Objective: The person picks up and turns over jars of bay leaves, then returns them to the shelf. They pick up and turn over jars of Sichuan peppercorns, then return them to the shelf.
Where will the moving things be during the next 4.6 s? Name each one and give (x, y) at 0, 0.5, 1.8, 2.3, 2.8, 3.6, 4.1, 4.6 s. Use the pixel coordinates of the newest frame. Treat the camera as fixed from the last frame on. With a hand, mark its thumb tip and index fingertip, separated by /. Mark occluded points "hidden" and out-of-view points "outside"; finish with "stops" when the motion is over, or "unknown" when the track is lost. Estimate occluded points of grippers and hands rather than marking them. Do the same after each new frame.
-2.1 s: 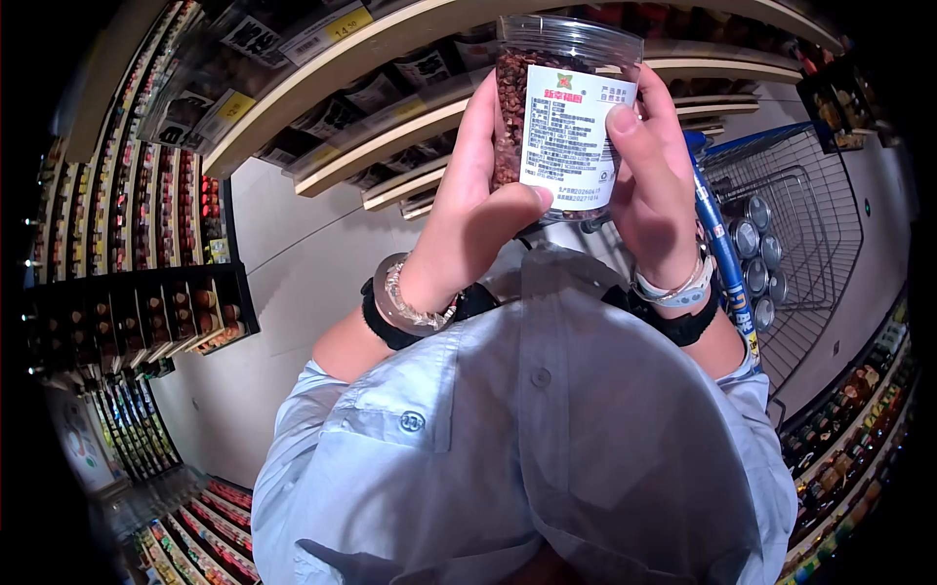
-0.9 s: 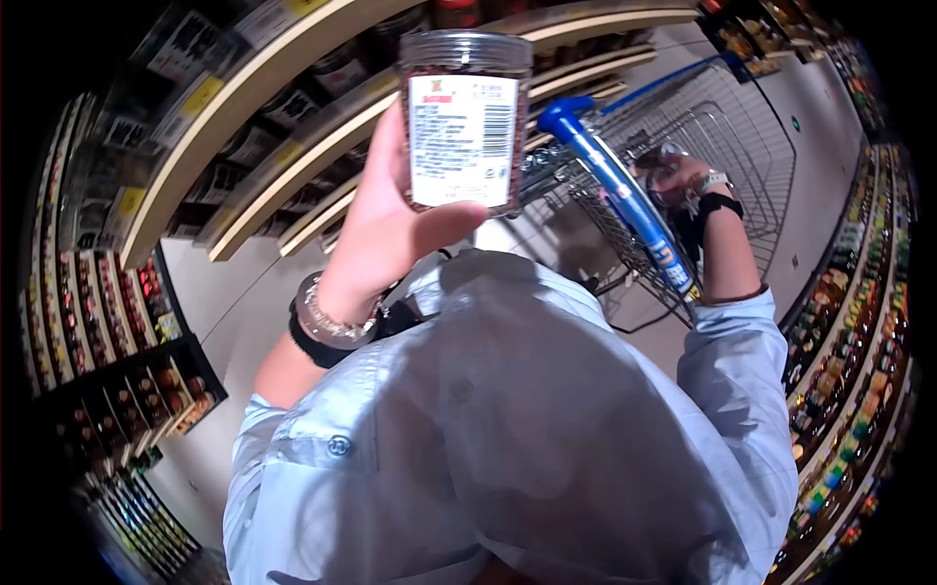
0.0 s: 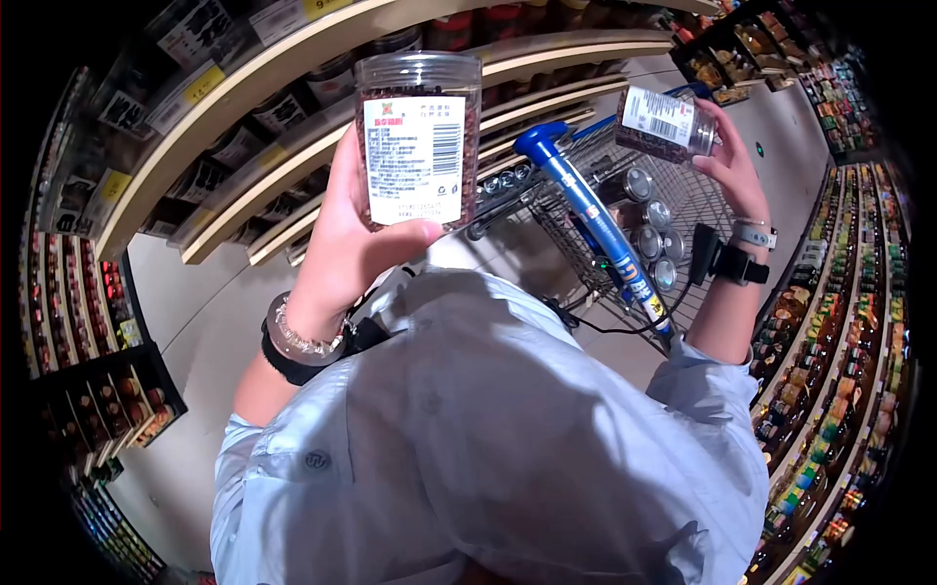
clear jar of red Sichuan peppercorns: (419, 143) (443, 157) (434, 192) (431, 187) (449, 181) (451, 194) (470, 156) (426, 228)
clear jar of red Sichuan peppercorns: (663, 124) (585, 189) (428, 322) (429, 316) (441, 314) (427, 322) hidden hidden
clear jar of red Sichuan peppercorns: hidden hidden (640, 184) (633, 132) (660, 164) (560, 258) (538, 357) (498, 455)
left hand: (442, 223)/(398, 109) (462, 234)/(427, 118) (441, 249)/(410, 153) (440, 242)/(402, 152) (460, 241)/(426, 143) (455, 251)/(443, 174) (436, 256)/(442, 161) (391, 340)/(429, 236)
right hand: (689, 158)/(691, 102) (698, 181)/(613, 68) (629, 170)/(645, 148) (649, 141)/(654, 100) (731, 131)/(683, 74) (580, 256)/(590, 166) (556, 418)/(578, 223) (518, 467)/(463, 437)

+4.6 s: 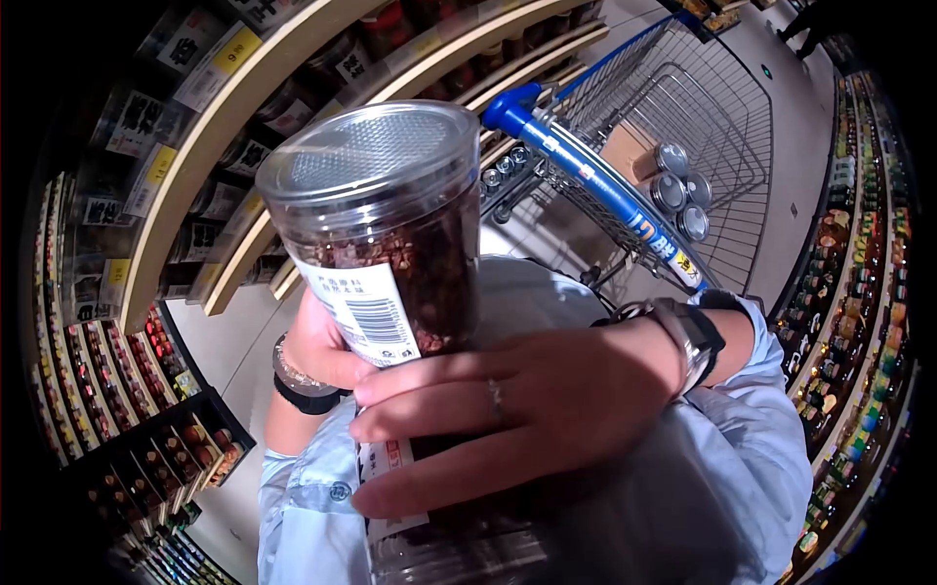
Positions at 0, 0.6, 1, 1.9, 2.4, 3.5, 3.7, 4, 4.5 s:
clear jar of red Sichuan peppercorns: (384, 241) (367, 252) (372, 259) (371, 278) (227, 309) (165, 330) (163, 328) (160, 324) (155, 317)
clear jar of red Sichuan peppercorns: (447, 490) (422, 482) (421, 486) (416, 486) (303, 472) (229, 462) (225, 459) (219, 455) (211, 452)
clear jar of red Sichuan peppercorns: hidden (663, 171) (656, 97) outside hidden hidden hidden hidden hidden
left hand: (363, 366)/(399, 246) (355, 391)/(369, 245) (355, 391)/(371, 240) (346, 404)/(362, 234) (234, 424)/(223, 235) (175, 417)/(170, 272) unknown
right hand: (492, 494)/(379, 480) (660, 208)/(658, 166) (689, 114)/(689, 59) unknown

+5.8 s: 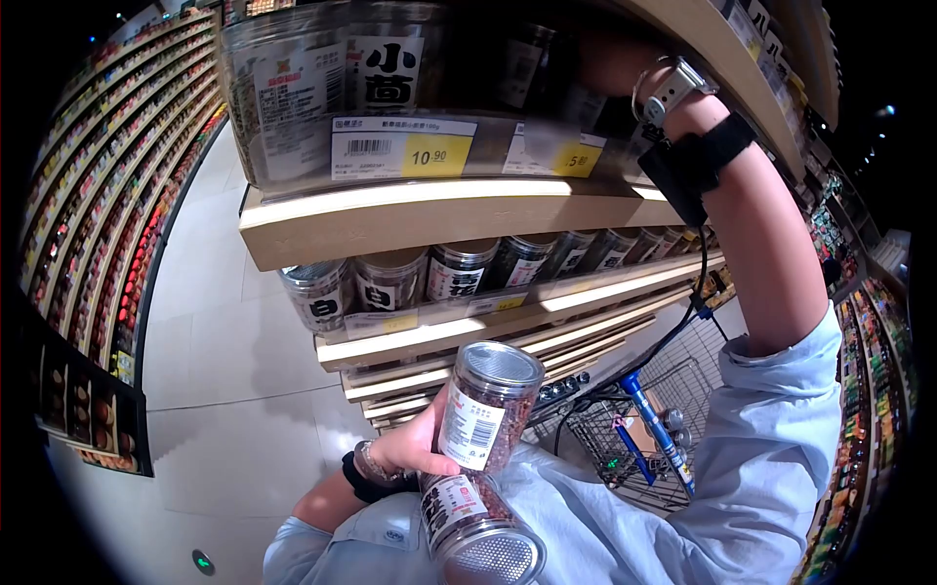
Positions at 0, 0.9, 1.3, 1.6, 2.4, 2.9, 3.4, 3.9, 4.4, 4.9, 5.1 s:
clear jar of red Sichuan peppercorns: (488, 408) (484, 404) (483, 401) (496, 401) (492, 411) (489, 417) (488, 418) (486, 418) (489, 398) (483, 386) (477, 391)
clear jar of red Sichuan peppercorns: hidden hidden hidden hidden hidden (470, 503) (466, 503) (462, 503) (473, 499) (481, 485) (478, 480)
clear jar of red Sichuan peppercorns: (477, 529) (476, 528) (481, 523) (497, 527) (628, 101) (579, 74) (564, 78) stops
right hand: (579, 57)/(576, 34) (561, 68)/(560, 59) (598, 311)/(546, 280) (526, 529)/(469, 555) (609, 137)/(706, 58) (579, 80)/(597, 36) (592, 73)/(593, 31) (592, 77)/(591, 31) (543, 507)/(481, 496) (540, 496)/(494, 495) (599, 156)/(604, 119)

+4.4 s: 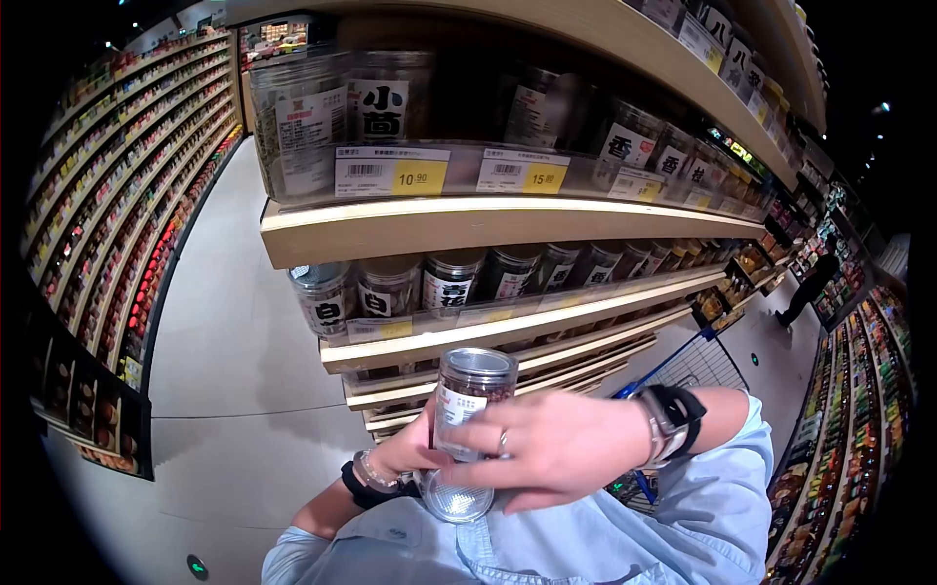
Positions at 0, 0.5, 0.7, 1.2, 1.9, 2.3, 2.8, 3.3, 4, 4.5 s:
clear jar of red Sichuan peppercorns: (474, 398) (471, 389) (466, 394) (459, 396) (455, 392) (425, 375) (399, 396) stops
clear jar of red Sichuan peppercorns: (457, 493) (467, 482) (465, 479) (459, 480) (464, 483) (497, 469) (617, 116) (594, 115) (583, 117) (573, 111)
left hand: (460, 467)/(469, 375) (465, 434)/(463, 376) (456, 437)/(456, 377) (447, 439)/(440, 376) (446, 435)/(443, 380) (428, 423)/(416, 376) (413, 446)/(383, 379) stops
right hand: (517, 494)/(455, 475) (516, 486)/(469, 479) (553, 171)/(557, 139) (552, 106)/(553, 65) (498, 482)/(449, 481) (518, 480)/(469, 478) (653, 169)/(671, 77) (629, 161)/(619, 93) (618, 159)/(604, 101) (613, 145)/(608, 94)

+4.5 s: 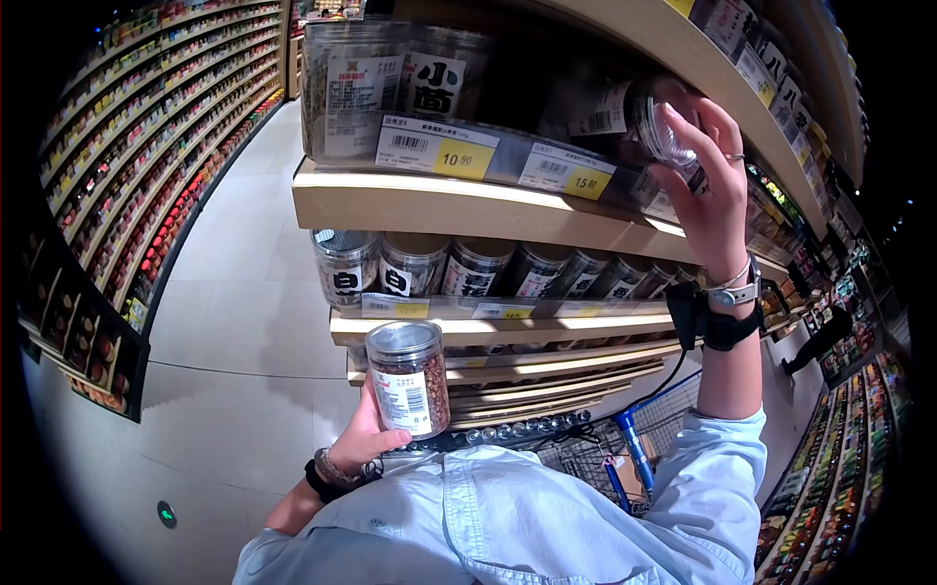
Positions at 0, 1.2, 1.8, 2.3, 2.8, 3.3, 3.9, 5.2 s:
clear jar of red Sichuan peppercorns: (408, 380) (408, 385) (396, 384) (383, 389) (382, 369) (510, 387) (600, 408) (588, 418)
clear jar of red Sichuan peppercorns: (627, 120) (597, 112) hidden hidden hidden hidden hidden hidden
clear jar of red Sichuan peppercorns: hidden hidden hidden hidden hidden (675, 453) (655, 462) (632, 435)
left hand: (406, 431)/(391, 361) (404, 437)/(388, 361) (389, 439)/(379, 357) (369, 444)/(373, 359) (353, 421)/(381, 343) (482, 387)/(517, 379) (608, 419)/(587, 397) (597, 411)/(592, 394)
right hand: (660, 160)/(664, 109) (601, 118)/(633, 81) (544, 82)/(521, 63) (553, 86)/(562, 84) (599, 102)/(580, 73) (746, 389)/(752, 366) (649, 472)/(662, 449) (648, 398)/(649, 417)

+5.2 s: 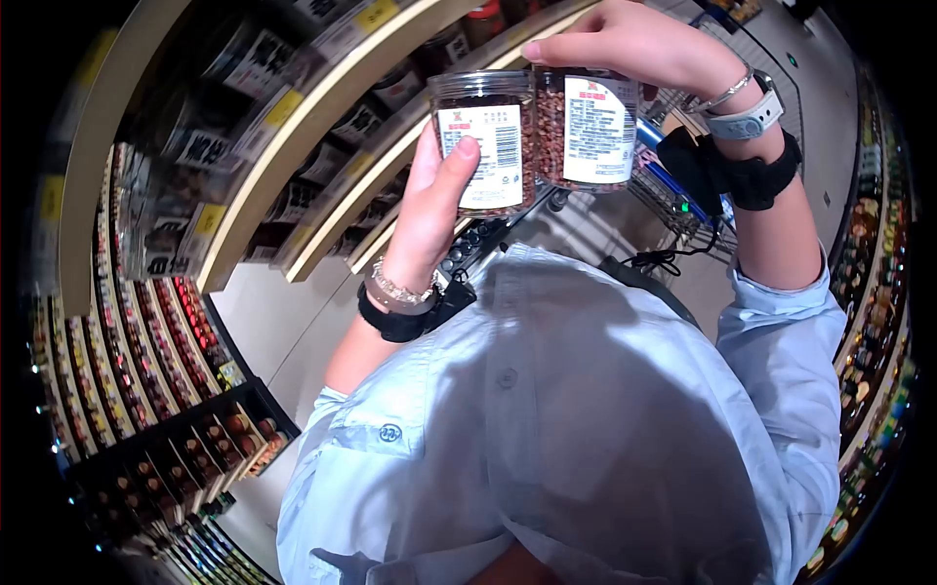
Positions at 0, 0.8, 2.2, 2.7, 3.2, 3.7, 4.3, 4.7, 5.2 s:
clear jar of red Sichuan peppercorns: (485, 143) (337, 217) (301, 285) (306, 283) (313, 272) (321, 266) (320, 257) (326, 247) (339, 246)
left hand: (472, 129)/(478, 103) (324, 229)/(317, 196) (295, 302)/(282, 251) (300, 300)/(291, 244) (307, 291)/(296, 236) (318, 285)/(307, 231) (314, 271)/(309, 217) (322, 263)/(319, 212) (332, 261)/(332, 218)

